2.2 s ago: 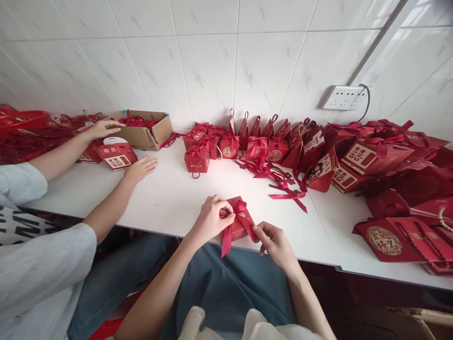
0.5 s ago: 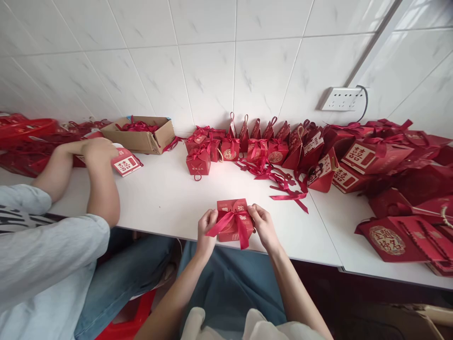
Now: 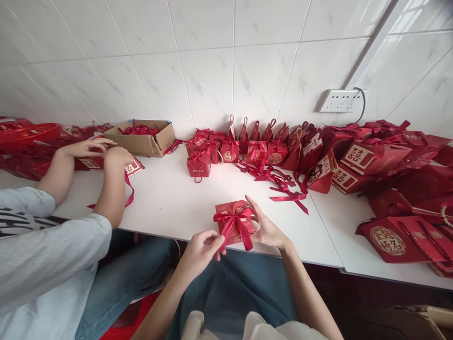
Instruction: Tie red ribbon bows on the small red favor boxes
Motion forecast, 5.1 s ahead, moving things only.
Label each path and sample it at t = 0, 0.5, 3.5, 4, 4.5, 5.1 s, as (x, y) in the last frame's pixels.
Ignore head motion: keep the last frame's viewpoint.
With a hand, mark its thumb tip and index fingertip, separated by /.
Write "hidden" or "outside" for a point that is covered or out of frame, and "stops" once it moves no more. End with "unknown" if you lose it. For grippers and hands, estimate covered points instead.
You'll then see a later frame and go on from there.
flat red favor box with ribbon bow: (234, 222) (251, 214) hidden hidden hidden hidden
left hand: (226, 236)/(223, 251) (215, 211)/(218, 213) (253, 241)/(252, 226) (222, 207)/(224, 198) (223, 198)/(221, 192) (215, 194)/(212, 188)
right hand: (240, 239)/(246, 195) (255, 230)/(279, 192) unknown

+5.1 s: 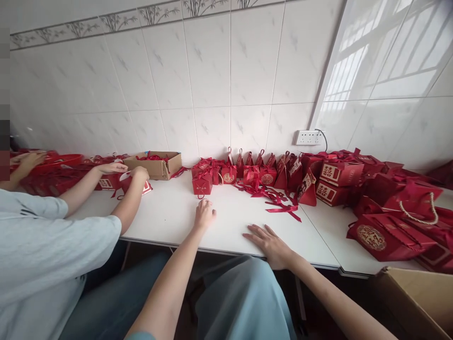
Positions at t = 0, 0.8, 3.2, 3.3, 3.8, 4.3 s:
small red favor box with gold emblem and cord handle: (202, 185) (202, 185) (207, 184) (218, 192) (246, 194) (243, 194)
red satin ribbon: (202, 177) (202, 177) (207, 182) (218, 189) (247, 186) (244, 189)
left hand: (217, 208)/(214, 203) (213, 210)/(209, 205) (212, 192)/(197, 182) (220, 200)/(207, 186) (230, 189)/(229, 185) (232, 188)/(229, 186)

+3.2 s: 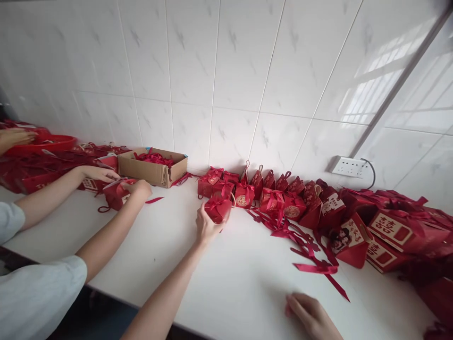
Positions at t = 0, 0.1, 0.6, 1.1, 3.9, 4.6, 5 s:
small red favor box with gold emblem and cord handle: (218, 209) (233, 224) (271, 237) (267, 236) (269, 240) (261, 233) (265, 234)
red satin ribbon: (217, 203) (231, 217) (273, 222) (268, 225) (270, 227) (264, 220) (267, 222)
left hand: (223, 220)/(206, 203) (233, 236)/(218, 212) (249, 225)/(246, 215) (252, 224)/(246, 216) (246, 225)/(245, 233) (249, 223)/(241, 231) (253, 232)/(247, 237)
right hand: (285, 292)/(291, 320) (282, 277)/(292, 307) (274, 237)/(282, 222) (269, 251)/(280, 222) (280, 251)/(277, 236) (276, 238)/(276, 225) (268, 238)/(268, 254)

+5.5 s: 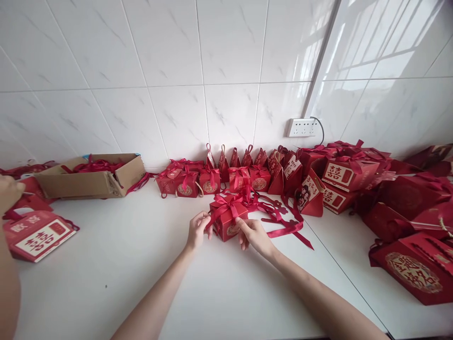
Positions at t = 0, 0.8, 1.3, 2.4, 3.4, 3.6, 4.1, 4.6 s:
left hand: (212, 217)/(209, 225) (208, 215)/(204, 223) (205, 213)/(201, 222) (189, 209)/(186, 215) (175, 207)/(171, 214) (172, 207)/(169, 215) (164, 207)/(161, 214) (202, 211)/(202, 202)
right hand: (235, 215)/(234, 234) (242, 212)/(243, 225) (250, 208)/(251, 219) (265, 202)/(272, 214) (279, 201)/(285, 212) (282, 201)/(289, 211) (289, 198)/(294, 208) (235, 224)/(236, 214)

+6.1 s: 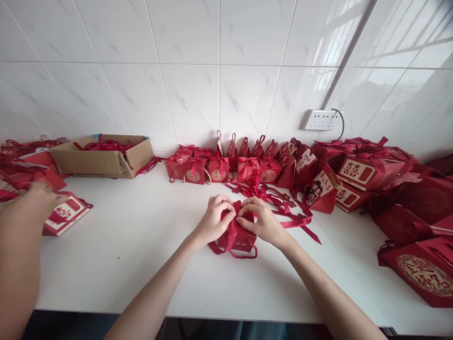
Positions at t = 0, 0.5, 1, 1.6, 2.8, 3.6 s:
red satin ribbon: (235, 218) (235, 217) (237, 216) (237, 217) (239, 226) (252, 211)
left hand: (234, 212)/(235, 218) (232, 208)/(232, 214) (233, 216)/(233, 218) (234, 214)/(232, 216) (225, 206)/(222, 202) (222, 213)/(222, 214)
right hand: (238, 218)/(239, 220) (240, 217)/(239, 217) (238, 219)/(238, 219) (238, 225)/(241, 226) (253, 223)/(258, 228) (289, 214)/(277, 209)

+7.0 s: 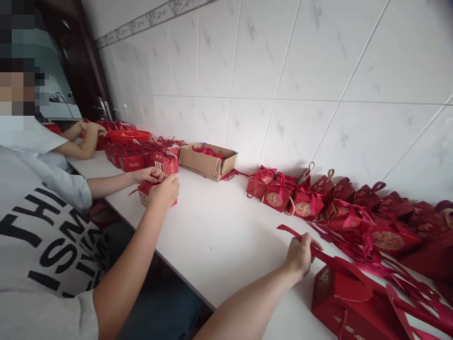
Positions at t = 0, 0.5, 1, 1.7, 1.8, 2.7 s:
red satin ribbon: (333, 262) (329, 259) (433, 321) outside outside outside
left hand: (307, 229)/(321, 253) (304, 228)/(309, 239) (292, 217)/(298, 225) (354, 216)/(350, 230) (390, 216)/(376, 231) (414, 204)/(390, 234)

